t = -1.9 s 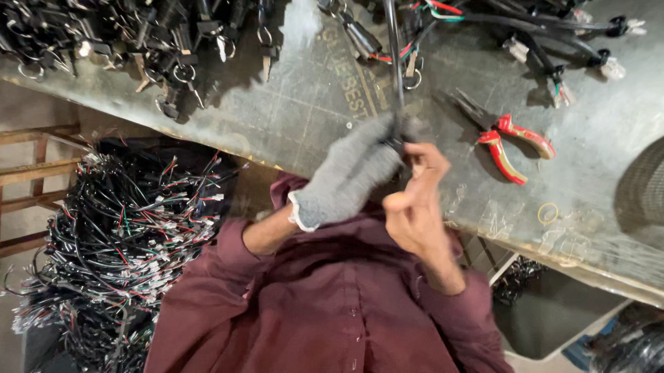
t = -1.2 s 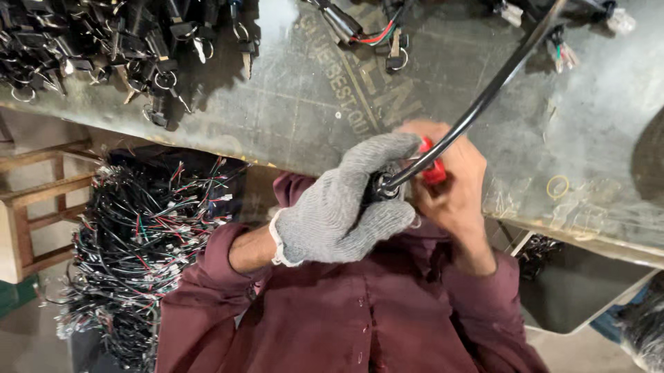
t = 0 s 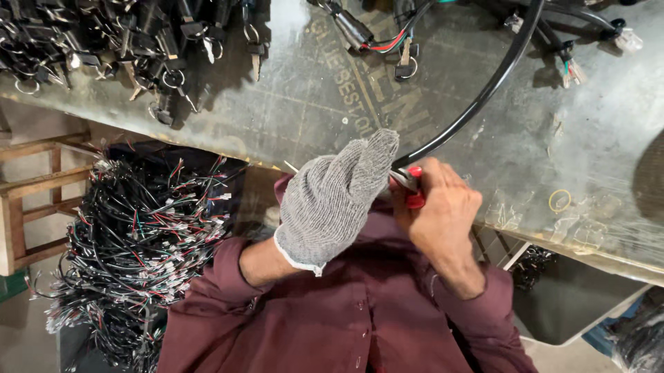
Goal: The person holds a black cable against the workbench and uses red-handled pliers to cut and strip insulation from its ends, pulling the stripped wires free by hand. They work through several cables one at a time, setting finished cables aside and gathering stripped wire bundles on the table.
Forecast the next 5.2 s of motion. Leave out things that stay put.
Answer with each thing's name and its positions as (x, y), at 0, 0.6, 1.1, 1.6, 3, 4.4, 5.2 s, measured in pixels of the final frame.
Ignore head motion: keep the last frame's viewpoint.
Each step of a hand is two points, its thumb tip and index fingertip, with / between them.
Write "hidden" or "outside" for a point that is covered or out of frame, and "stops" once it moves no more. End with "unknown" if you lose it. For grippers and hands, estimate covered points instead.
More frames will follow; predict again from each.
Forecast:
red-handled needle-nose pliers: (413, 185) (409, 180) (422, 143) (440, 123) stops
black cable with key switch: (477, 106) (456, 185) (307, 136) hidden hidden hidden hidden
black cable with key switch: hidden hidden hidden hidden (429, 162) (401, 165) (272, 140)
left hand: (361, 196)/(383, 148) (380, 240)/(413, 173) (307, 144)/(309, 103) (353, 103)/(331, 22) (370, 170)/(390, 167) (385, 173)/(398, 145) (399, 192)/(392, 162)
right hand: (390, 181)/(413, 176) (374, 179)/(399, 169) (394, 157)/(429, 127) (520, 11)/outside (422, 213)/(415, 205) (393, 185)/(396, 147) (400, 191)/(406, 153)

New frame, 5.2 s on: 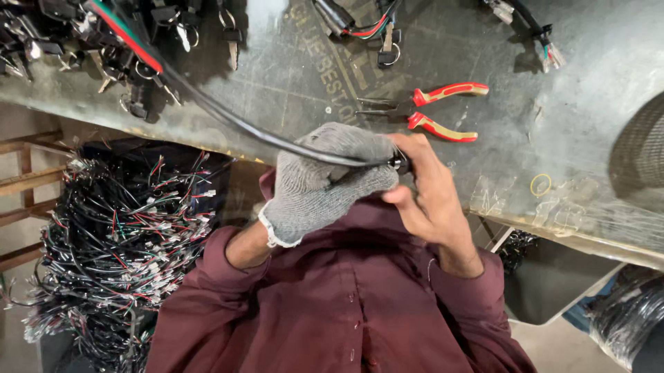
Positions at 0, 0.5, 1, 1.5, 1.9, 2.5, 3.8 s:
red-handled needle-nose pliers: (423, 110) (423, 110) (423, 110) (423, 110) (423, 110) (486, 139) (402, 168)
black cable with key switch: (254, 132) (292, 105) (314, 100) (357, 83) (389, 71) (434, 67) (438, 84)
left hand: (385, 181)/(377, 151) (380, 174)/(385, 133) (378, 190)/(397, 159) (380, 203)/(391, 185) (378, 142)/(389, 108) (362, 155)/(383, 118) (346, 187)/(364, 139)
right hand: (386, 181)/(391, 142) (392, 174)/(397, 145) (389, 175)/(376, 154) (387, 202)/(366, 171) (404, 152)/(411, 122) (454, 168)/(439, 141) (386, 172)/(407, 158)

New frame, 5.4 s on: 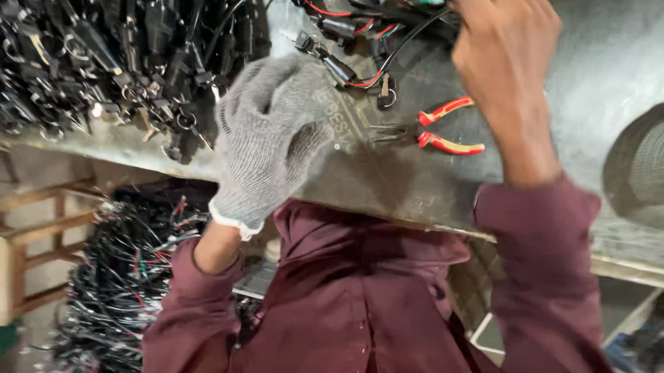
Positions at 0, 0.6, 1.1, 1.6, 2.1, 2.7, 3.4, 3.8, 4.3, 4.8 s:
red-handled needle-nose pliers: (431, 131) (431, 131) (431, 131) (431, 131) (431, 131) (431, 131) (431, 131) (431, 131) (431, 131) (431, 148)
black cable with key switch: hidden (495, 123) (364, 195) (479, 235) (396, 220) (273, 167) (310, 129) (289, 140) (366, 102) (411, 102)
left hand: (321, 134)/(302, 79) (384, 197)/(391, 182) (368, 178)/(358, 153) (460, 281)/(454, 229) (393, 216)/(411, 230) (379, 194)/(366, 157) (386, 210)/(378, 179) (379, 221)/(393, 184) (378, 178)/(381, 152) (368, 182)/(375, 160)
right hand: (481, 40)/(462, 28) (442, 181)/(426, 156) (381, 205)/(378, 194) (643, 244)/(582, 259) (553, 152)/(526, 130) (395, 191)/(389, 160) (393, 195)/(383, 192) (379, 209)/(360, 193) (393, 184)/(393, 168) (411, 160)/(444, 124)

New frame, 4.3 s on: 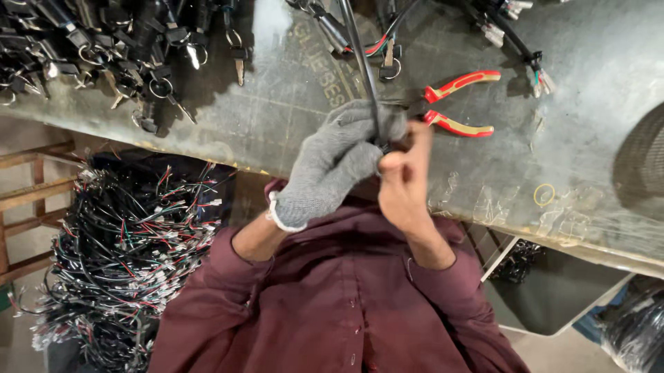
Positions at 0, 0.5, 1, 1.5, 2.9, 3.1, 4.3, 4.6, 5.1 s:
red-handled needle-nose pliers: (436, 106) (433, 127) (406, 170) (398, 173) (416, 123) (413, 120) (518, 111) stops
black cable with key switch: (365, 73) (415, 77) (457, 112) (419, 98) (140, 66) hidden hidden hidden hidden
black cable with key switch: hidden hidden hidden hidden hidden hidden (382, 159) (404, 139) (493, 212)
left hand: (375, 160)/(379, 132) (363, 164)/(372, 141) (392, 212)/(378, 129) (382, 199)/(367, 127) (172, 50)/(173, 8) (245, 45)/outside (354, 150)/(377, 154) (382, 161)/(400, 139) (446, 236)/(456, 228)
right hand: (389, 164)/(390, 146) (410, 139)/(448, 100) (391, 170)/(398, 158) (378, 175)/(400, 159) (379, 139)/(424, 106) (375, 135)/(421, 102) (370, 181)/(393, 183) (414, 160)/(424, 144) (641, 201)/(601, 202)

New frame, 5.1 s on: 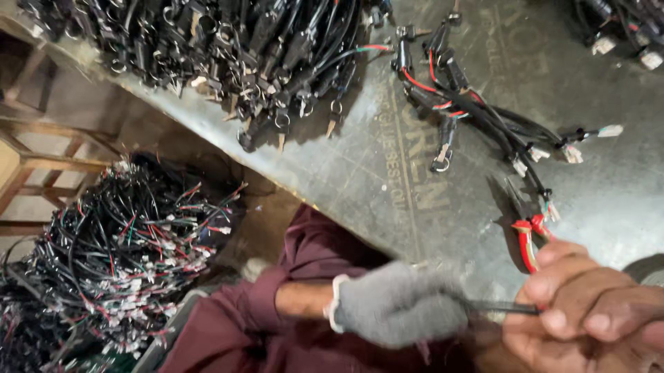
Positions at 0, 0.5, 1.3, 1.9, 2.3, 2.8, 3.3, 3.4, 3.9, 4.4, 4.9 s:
red-handled needle-nose pliers: (530, 226) (530, 226) (530, 226) (530, 226) (530, 226) (530, 226) (530, 226) (530, 226) (501, 275) (425, 247) (428, 251)
black cable with key switch: (503, 307) (430, 168) (315, 172) (326, 176) (408, 172) (343, 243) (414, 157) (399, 143) (464, 198) (459, 225) (451, 196)
left hand: (455, 318)/(463, 317) (406, 209)/(433, 206) (398, 251)/(394, 224) (389, 244)/(392, 212) (406, 248)/(413, 201) (386, 291)/(401, 278) (405, 213)/(423, 202) (383, 196)/(400, 188) (400, 234)/(423, 213) (374, 280)/(389, 224) (392, 263)/(399, 208)
right hand: (639, 331)/(605, 322) (429, 229)/(427, 214) (402, 248)/(408, 222) (401, 251)/(408, 225) (415, 246)/(399, 242) (393, 286)/(378, 237) (406, 251)/(430, 220) (431, 240)/(485, 225) (469, 269)/(462, 248) (397, 228)/(425, 235) (410, 247)/(431, 239)

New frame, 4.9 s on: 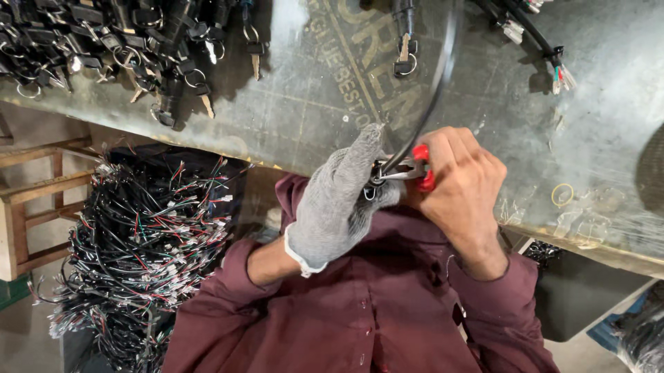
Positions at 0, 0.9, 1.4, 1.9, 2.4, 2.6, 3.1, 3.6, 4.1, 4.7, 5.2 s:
red-handled needle-nose pliers: (421, 169) (420, 175) (436, 129) (460, 115) stops
black cable with key switch: (431, 102) (458, 170) (252, 103) hidden hidden hidden hidden hidden hidden hidden hidden
black cable with key switch: hidden hidden hidden hidden (456, 168) (536, 125) (393, 137) (489, 245) (396, 124) (307, 135) (384, 94)
left hand: (386, 193)/(372, 138) (374, 227)/(403, 163) (294, 133)/(257, 84) (317, 72)/outside (417, 231)/(431, 194) (395, 197)/(401, 160) (385, 172)/(396, 135) (458, 265)/(451, 218) (374, 175)/(404, 153) (398, 188)/(387, 158) (387, 165)/(366, 106)
right hand: (406, 166)/(424, 152) (381, 167)/(401, 153) (401, 144)/(442, 112) outside (516, 125)/(470, 102) (407, 179)/(379, 162) (398, 170)/(411, 180) (575, 358)/(564, 328) (435, 143)/(425, 121) (410, 169)/(401, 147) (406, 169)/(393, 156)

